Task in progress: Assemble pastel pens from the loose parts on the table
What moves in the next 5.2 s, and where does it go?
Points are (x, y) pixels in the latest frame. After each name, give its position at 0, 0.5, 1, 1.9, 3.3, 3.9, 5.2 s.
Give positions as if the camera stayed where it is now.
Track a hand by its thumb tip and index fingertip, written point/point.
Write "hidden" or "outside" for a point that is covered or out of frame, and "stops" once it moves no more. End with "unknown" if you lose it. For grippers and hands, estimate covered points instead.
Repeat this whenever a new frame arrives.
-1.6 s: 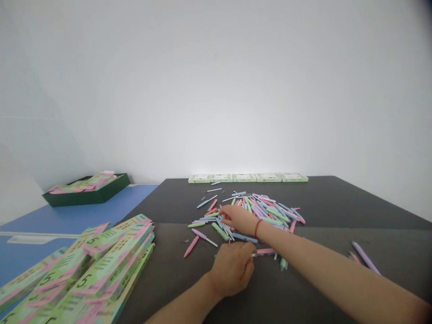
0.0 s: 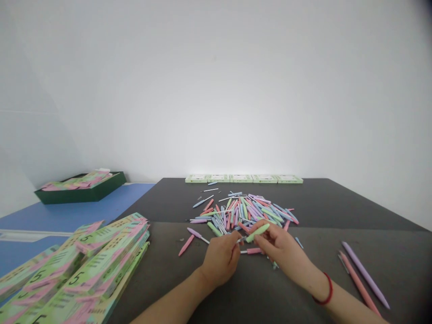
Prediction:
green pen: (257, 232) (250, 241) (249, 239) (235, 230) (243, 234) (241, 234) (239, 233)
left hand: (238, 244)/(243, 248) (240, 253)/(244, 252) (247, 255)/(257, 245) (228, 227)/(236, 220) (231, 229)/(240, 219) stops
right hand: (254, 237)/(254, 237) (245, 247)/(243, 247) (243, 248)/(248, 256) unknown

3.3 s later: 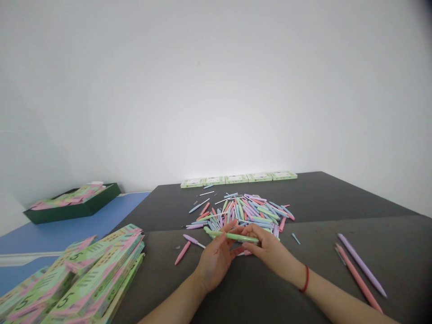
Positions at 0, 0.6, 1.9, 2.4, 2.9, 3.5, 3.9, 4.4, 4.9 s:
green pen: (234, 237) (232, 237) (231, 236) (235, 234) (247, 229) (260, 230) (305, 266) (355, 296) (355, 282)
left hand: (225, 232)/(234, 221) (226, 233)/(234, 221) (226, 233)/(235, 223) (227, 233)/(233, 221) (225, 231)/(235, 227) (241, 244)/(240, 247) (232, 237)/(237, 247) (234, 239)/(239, 247) (227, 234)/(233, 239)
right hand: (241, 243)/(243, 244) (243, 236)/(244, 248) (242, 238)/(245, 243) (248, 231)/(243, 235) (251, 226)/(249, 233) (255, 218)/(257, 231) (279, 241)/(294, 252) (327, 263)/(331, 264) (264, 251)/(260, 247)

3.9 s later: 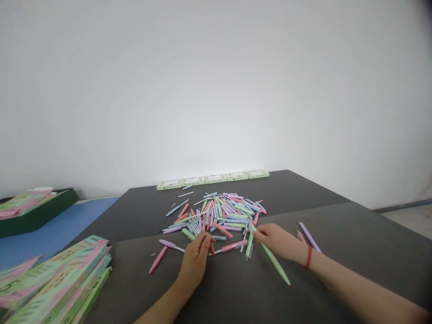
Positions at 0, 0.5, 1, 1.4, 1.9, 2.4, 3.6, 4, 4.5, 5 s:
green pen: (271, 255) (309, 273) (307, 261) stops
pink pen barrel: (234, 246) (234, 246) (228, 248) (230, 246) (227, 256) (229, 236) (219, 257) (221, 249) (218, 251) (205, 264)
white pen refill: (217, 252) (217, 252) (217, 252) (213, 227) (209, 237) (194, 238) (199, 231) (209, 236) (205, 238) (207, 229)
left hand: (210, 237)/(215, 246) (211, 239)/(217, 246) (204, 235)/(210, 239) (195, 229)/(197, 229) (204, 229)/(207, 234) (192, 224)/(197, 233) (197, 224)/(203, 225) (212, 239)/(218, 246) (202, 229)/(205, 240) (208, 234)/(213, 243)
right hand: (253, 235)/(264, 244) (290, 250)/(293, 250) (240, 247)/(236, 243) (229, 243)/(233, 252) (226, 251)/(222, 265) (232, 250)/(232, 257) (220, 275)/(220, 280) (218, 270)/(217, 275) (220, 269)/(214, 256) (236, 232)/(232, 236)

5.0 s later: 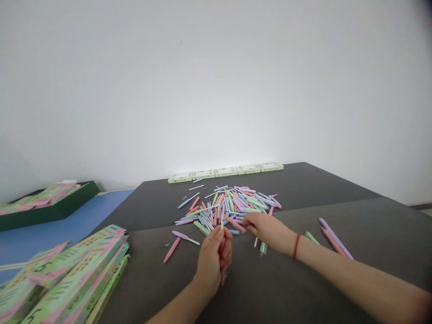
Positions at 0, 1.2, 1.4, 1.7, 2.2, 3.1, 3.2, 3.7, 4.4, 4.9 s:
pink pen barrel: (223, 261) (234, 257) (232, 254) (233, 254) (229, 251) (225, 251) (224, 252) (223, 253) (222, 249) (213, 246)
white pen refill: (222, 222) (238, 245) (235, 243) (235, 243) (231, 240) (226, 232) (226, 232) (225, 234) (224, 230) (209, 221)
left hand: (222, 227)/(226, 237) (240, 251)/(243, 269) (238, 250)/(241, 267) (238, 249)/(242, 267) (233, 246)/(237, 263) (229, 238)/(234, 251) (228, 239)/(233, 253) (225, 241)/(232, 246) (225, 233)/(231, 245) (213, 224)/(215, 236)
right hand: (250, 225)/(245, 229) (209, 226)/(210, 225) (206, 228)/(208, 222) (208, 226)/(209, 220) (207, 225)/(210, 222) (225, 220)/(230, 226) (225, 223)/(230, 227) (226, 225)/(227, 226) (225, 225)/(226, 227) (269, 208)/(265, 211)

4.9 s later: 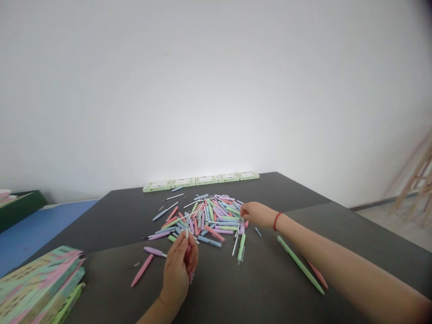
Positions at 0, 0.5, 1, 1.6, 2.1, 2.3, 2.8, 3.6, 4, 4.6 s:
pink pen barrel: (190, 261) (190, 261) (191, 264) (198, 262) (201, 259) (200, 261) (201, 257) (202, 251) (207, 252) (206, 253)
white pen refill: (187, 234) (188, 237) (191, 238) (200, 240) (205, 243) (202, 246) hidden hidden hidden hidden
pink pen tip section: (251, 211) (252, 209) (253, 208) (229, 206) (208, 224) (204, 227) (208, 243) (212, 243) (215, 248) (215, 250)
left hand: (191, 236)/(193, 250) (191, 239)/(194, 251) (196, 241)/(197, 252) (201, 245)/(205, 256) (204, 248)/(208, 259) (204, 253)/(209, 255) (205, 254)/(209, 244) (203, 253)/(206, 241) (204, 260)/(207, 242) (202, 264)/(208, 245)
right hand: (246, 216)/(243, 219) (252, 217)/(247, 218) (251, 214)/(251, 210) (228, 211)/(228, 216) (208, 233)/(207, 235) (205, 234)/(205, 236) (206, 251)/(208, 251) (208, 247)/(211, 249) (213, 250)/(219, 253) (211, 251)/(216, 252)

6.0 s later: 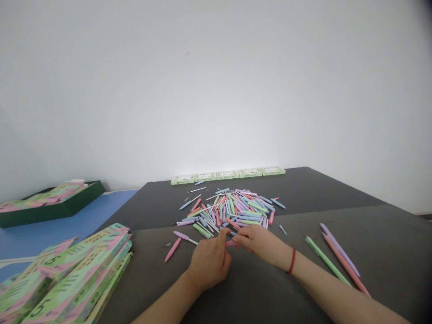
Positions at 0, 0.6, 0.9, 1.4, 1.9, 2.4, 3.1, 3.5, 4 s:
pink pen barrel: (227, 244) (208, 225) (222, 229) (258, 235) (258, 236) (262, 233) (305, 222) (303, 235) (301, 255)
pink pen tip section: (234, 242) (223, 230) (232, 229) (260, 262) (257, 265) (260, 260) hidden hidden (318, 246)
left hand: (224, 251)/(230, 234) (209, 223)/(211, 221) (218, 224)/(225, 228) (222, 234)/(221, 248) stops
right hand: (234, 237)/(241, 249) (222, 248)/(217, 227) (232, 230)/(221, 228) (254, 205)/(256, 214) (253, 209)/(253, 213) (256, 207)/(256, 208) (303, 224)/(298, 220) (300, 226)/(298, 220) (319, 267)/(315, 262)

